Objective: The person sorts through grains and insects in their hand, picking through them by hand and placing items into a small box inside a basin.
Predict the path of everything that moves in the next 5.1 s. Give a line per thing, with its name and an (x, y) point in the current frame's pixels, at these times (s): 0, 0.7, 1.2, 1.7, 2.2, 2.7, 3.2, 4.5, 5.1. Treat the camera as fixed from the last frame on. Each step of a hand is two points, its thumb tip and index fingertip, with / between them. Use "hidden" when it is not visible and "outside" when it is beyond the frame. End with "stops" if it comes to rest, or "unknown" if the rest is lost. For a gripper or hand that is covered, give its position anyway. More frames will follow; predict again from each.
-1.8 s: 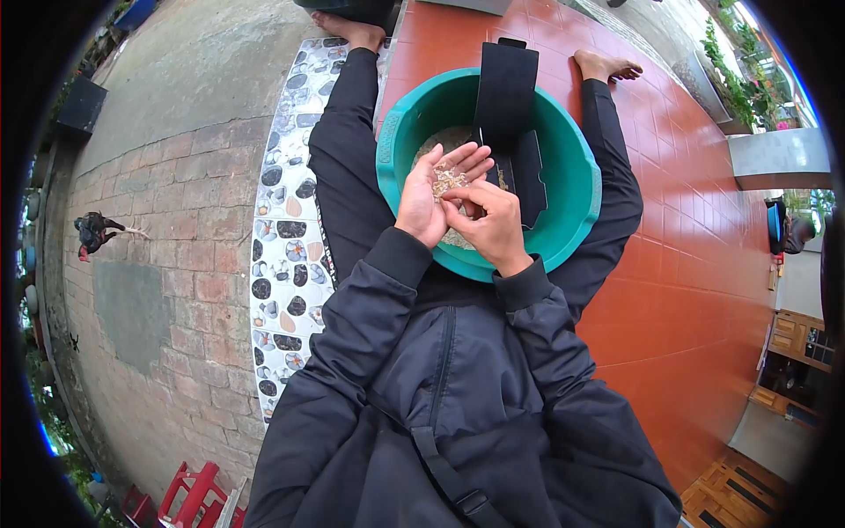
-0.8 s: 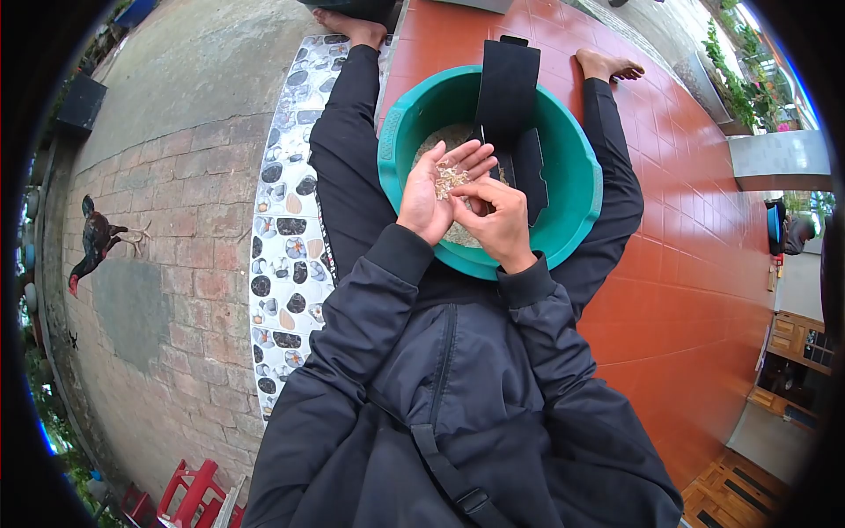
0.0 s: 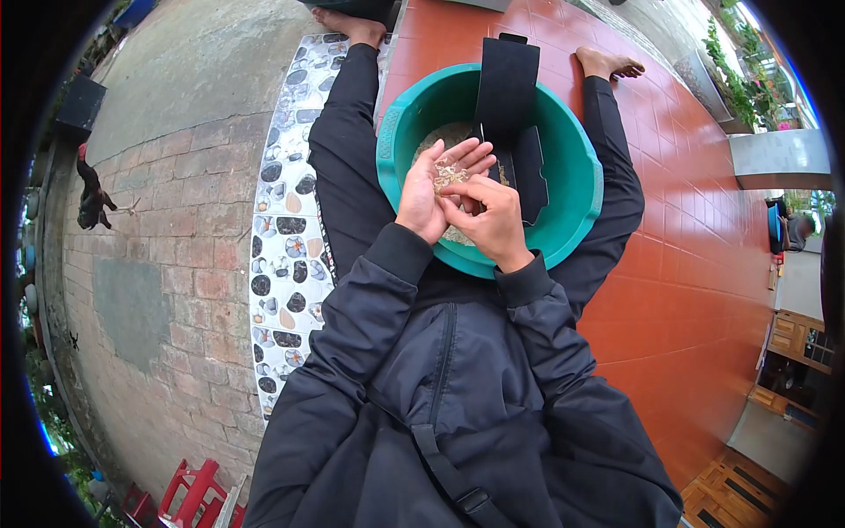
right hand: (448, 203)/(446, 190) (445, 199)/(442, 186) (511, 178)/(501, 172) (543, 176)/(539, 173) (517, 150)/(518, 149) (492, 146)/(494, 151) (496, 147)/(499, 152) (502, 193)/(505, 195) (497, 195)/(499, 195)

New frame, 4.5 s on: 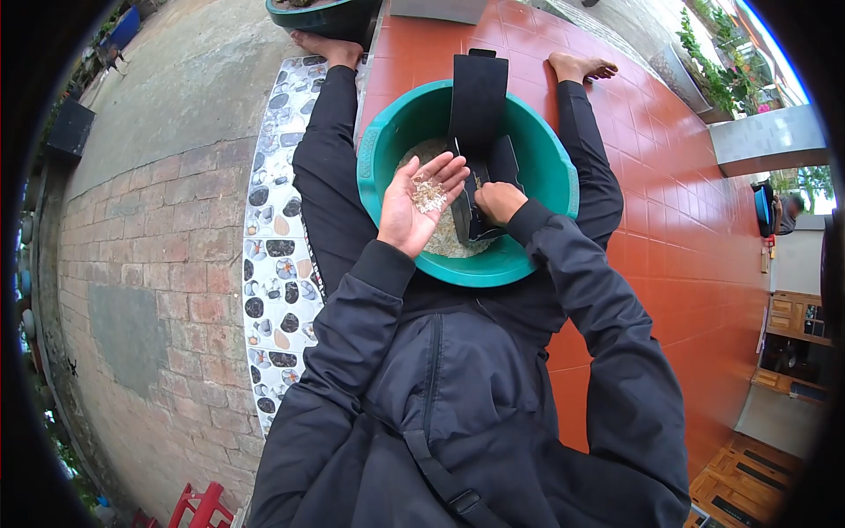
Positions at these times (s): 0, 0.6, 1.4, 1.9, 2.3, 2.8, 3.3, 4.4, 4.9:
right hand: (482, 203)/(486, 205) (478, 206)/(479, 206) (491, 191)/(493, 191) (489, 197)/(493, 196) (491, 190)/(493, 189) (479, 141)/(488, 142) (512, 211)/(515, 211) (701, 317)/(717, 299) unknown

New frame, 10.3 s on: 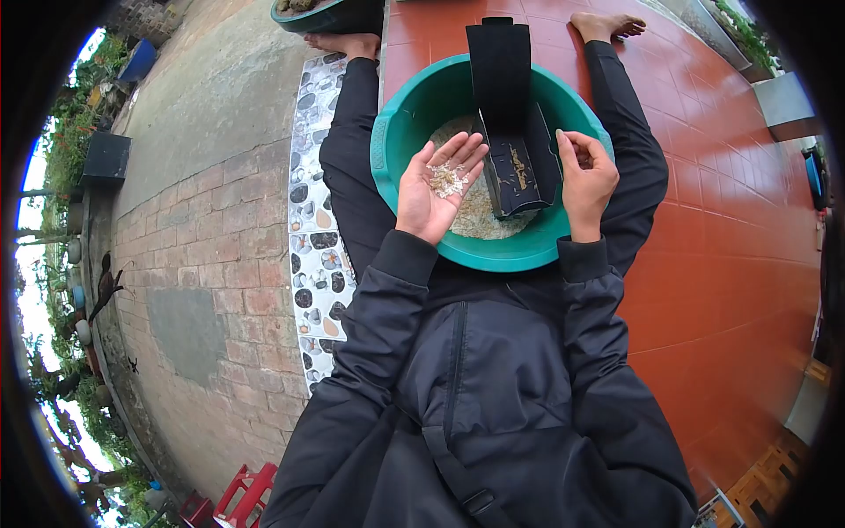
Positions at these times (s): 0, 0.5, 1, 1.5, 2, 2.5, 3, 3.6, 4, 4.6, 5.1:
right hand: (562, 135)/(565, 137) (549, 138)/(554, 138) (463, 194)/(461, 184) (462, 192)/(462, 181) (462, 191)/(462, 181) (469, 180)/(464, 173) (529, 154)/(531, 155) (468, 184)/(468, 175) (462, 191)/(462, 180) (475, 182)/(473, 172) (525, 148)/(532, 154)

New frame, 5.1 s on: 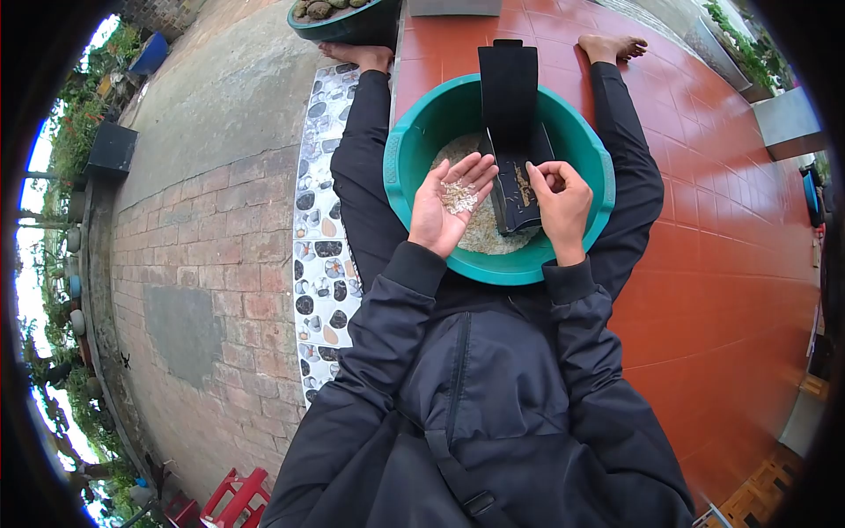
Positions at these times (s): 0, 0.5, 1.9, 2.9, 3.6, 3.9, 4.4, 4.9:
left hand: (445, 161)/(479, 155) (450, 164)/(486, 160) (461, 171)/(494, 174) (462, 168)/(498, 171) (458, 165)/(491, 166) stops
right hand: (533, 168)/(538, 175) (489, 197)/(489, 190) (483, 210)/(481, 198) (479, 210)/(480, 199) (501, 192)/(502, 186) (546, 161)/(543, 160) (503, 197)/(504, 189) (478, 215)/(480, 204)

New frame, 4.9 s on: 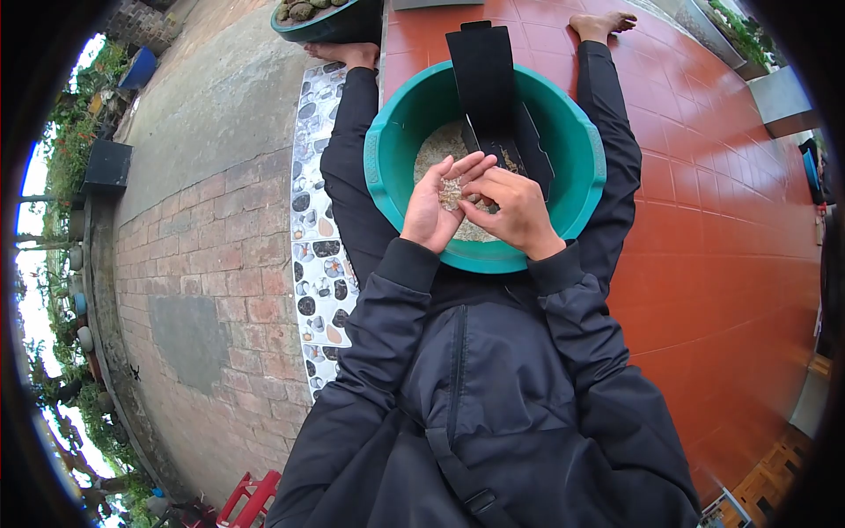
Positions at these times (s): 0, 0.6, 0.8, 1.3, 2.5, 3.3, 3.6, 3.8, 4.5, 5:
right hand: (469, 206)/(470, 195) (467, 206)/(468, 196) (467, 206)/(468, 198) (471, 196)/(470, 190) (544, 143)/(543, 152) (466, 202)/(466, 191) stops

